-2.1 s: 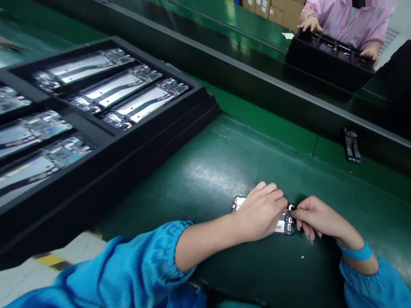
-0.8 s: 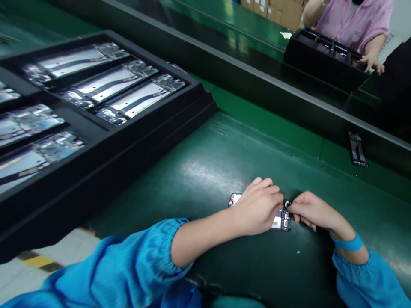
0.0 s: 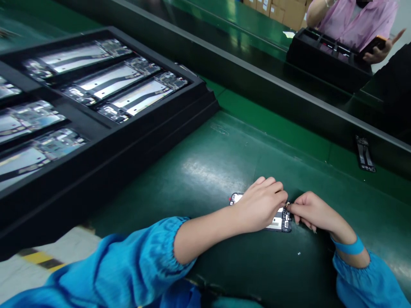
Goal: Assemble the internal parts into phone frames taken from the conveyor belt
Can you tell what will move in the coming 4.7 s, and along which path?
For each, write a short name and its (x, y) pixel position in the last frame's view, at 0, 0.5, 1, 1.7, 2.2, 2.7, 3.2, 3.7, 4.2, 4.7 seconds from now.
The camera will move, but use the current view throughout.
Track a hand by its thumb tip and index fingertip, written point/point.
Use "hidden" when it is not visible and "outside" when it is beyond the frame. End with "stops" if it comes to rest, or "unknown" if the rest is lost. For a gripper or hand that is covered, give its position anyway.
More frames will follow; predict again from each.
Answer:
thin black pry tool: hidden hidden hidden (300, 204) (301, 201) (298, 197) (296, 196) stops
left hand: (283, 202)/(280, 206) (284, 202)/(280, 206) (286, 201)/(282, 204) (280, 232)/(288, 212) (280, 231)/(288, 208) (281, 231)/(287, 207) (281, 227)/(285, 209) (252, 196)/(252, 196) stops
right hand: (290, 210)/(296, 222) (289, 210)/(296, 224) (289, 210)/(297, 224) (291, 203)/(295, 213) (290, 198)/(297, 213) (290, 194)/(295, 212) (290, 206)/(292, 220) (288, 208)/(293, 220) stops

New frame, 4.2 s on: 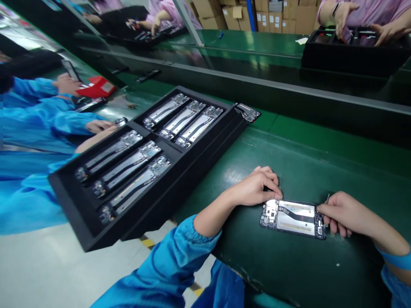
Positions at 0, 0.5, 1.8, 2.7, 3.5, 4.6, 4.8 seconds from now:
phone frame with black flex cable: (293, 218) (293, 219) (293, 219) (292, 218) (291, 218) (303, 211) (310, 206)
left hand: (282, 199)/(283, 200) (281, 199)/(282, 200) (300, 199)/(301, 206) (303, 199)/(305, 204) (309, 200)/(311, 204) (311, 194)/(309, 194) (315, 191)/(313, 192)
right hand: (320, 212)/(326, 225) (320, 212)/(325, 224) (320, 212)/(323, 224) (320, 212)/(323, 224) (321, 212)/(324, 224) (324, 194)/(316, 195) (323, 192)/(319, 198)

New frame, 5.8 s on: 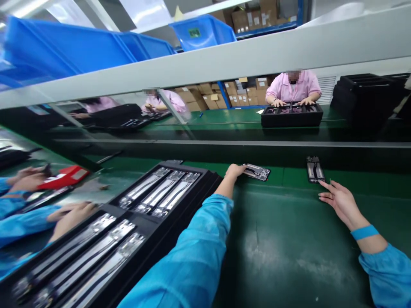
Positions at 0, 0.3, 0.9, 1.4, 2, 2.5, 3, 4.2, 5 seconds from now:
phone frame with black flex cable: (256, 172) (255, 194) (276, 251) (263, 253) (260, 257) (263, 261) (265, 260) (262, 260) (254, 259)
left hand: (246, 164)/(242, 165) (250, 201)/(244, 196) (280, 235)/(281, 215) (282, 236)/(283, 216) (286, 240)/(287, 220) (288, 266)/(280, 245) (303, 250)/(298, 254) (300, 251)/(298, 256) (296, 243)/(301, 239)
right hand: (324, 185)/(328, 181) (324, 187)/(322, 182) (298, 222)/(308, 230) (291, 229)/(300, 237) (291, 228)/(301, 237) (315, 268)/(332, 270) (308, 260)/(325, 279) (303, 248)/(321, 269) (311, 239)/(315, 256)

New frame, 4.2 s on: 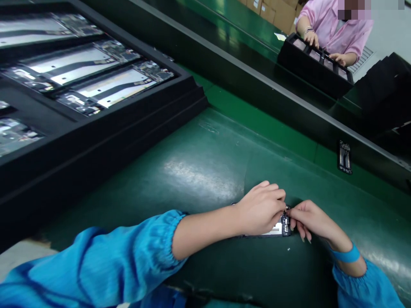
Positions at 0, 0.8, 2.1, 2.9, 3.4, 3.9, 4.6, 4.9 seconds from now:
thin black pry tool: hidden hidden (300, 203) (294, 201) (293, 202) (292, 202) stops
left hand: (281, 213)/(276, 216) (281, 207)/(285, 204) (275, 235)/(285, 212) (265, 210)/(266, 205) (255, 200)/(253, 207) (267, 201)/(266, 207) (268, 200)/(269, 207) (270, 200)/(272, 207)
right hand: (283, 211)/(292, 230) (297, 208)/(293, 220) (295, 198)/(295, 214) (284, 211)/(290, 224) (282, 212)/(288, 225) stops

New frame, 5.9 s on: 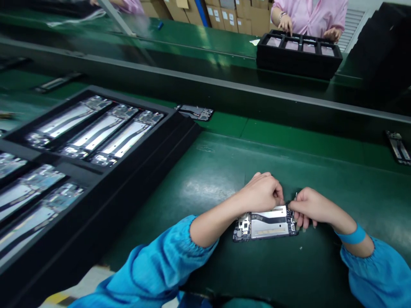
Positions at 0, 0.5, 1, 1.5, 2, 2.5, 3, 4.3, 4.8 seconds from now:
phone frame with black flex cable: (265, 222) (265, 224) (270, 219) (273, 222) (272, 220) (272, 220) (274, 221) (323, 140) (328, 142)
phone frame with black flex cable: (195, 112) (195, 112) (195, 112) (195, 112) (195, 112) (195, 112) (195, 112) (227, 121) (228, 120)
thin black pry tool: (295, 197) (296, 196) (303, 184) hidden hidden hidden hidden hidden hidden
left hand: (280, 201)/(281, 206) (280, 202)/(282, 205) (280, 202)/(280, 202) (285, 200)/(287, 203) (284, 199)/(287, 203) (284, 199)/(286, 204) (286, 199)/(287, 204) (238, 126)/(234, 116) (243, 117)/(239, 113)
right hand: (293, 210)/(295, 223) (293, 210)/(295, 223) (300, 187)/(289, 185) (290, 196)/(290, 202) (290, 194)/(297, 204) (290, 193)/(297, 205) (291, 194)/(297, 204) (329, 148)/(331, 144) (328, 147)/(325, 145)

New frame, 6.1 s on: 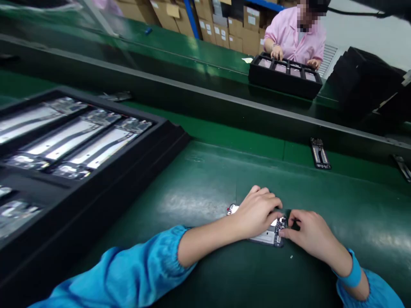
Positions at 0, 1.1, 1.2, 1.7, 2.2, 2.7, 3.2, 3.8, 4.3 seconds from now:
phone frame with black flex cable: (257, 225) (248, 215) (250, 215) (249, 215) (249, 217) (250, 214) (252, 210) (252, 210) (258, 209)
thin black pry tool: hidden hidden hidden hidden hidden (286, 238) (296, 220) (293, 207) (294, 206)
left hand: (278, 214)/(280, 211) (277, 224)/(269, 231) (277, 224)/(269, 232) (275, 220)/(274, 227) (281, 217)/(281, 219) (272, 251)/(283, 226) (274, 247)/(279, 220) (274, 246)/(279, 217) (278, 243)/(281, 220)
right hand: (282, 232)/(291, 229) (280, 226)/(287, 248) (280, 226)/(287, 247) (281, 224)/(287, 245) (281, 225)/(290, 246) (287, 240)/(281, 241) (287, 216)/(287, 229) (289, 202)/(291, 220) (287, 217)/(291, 228)

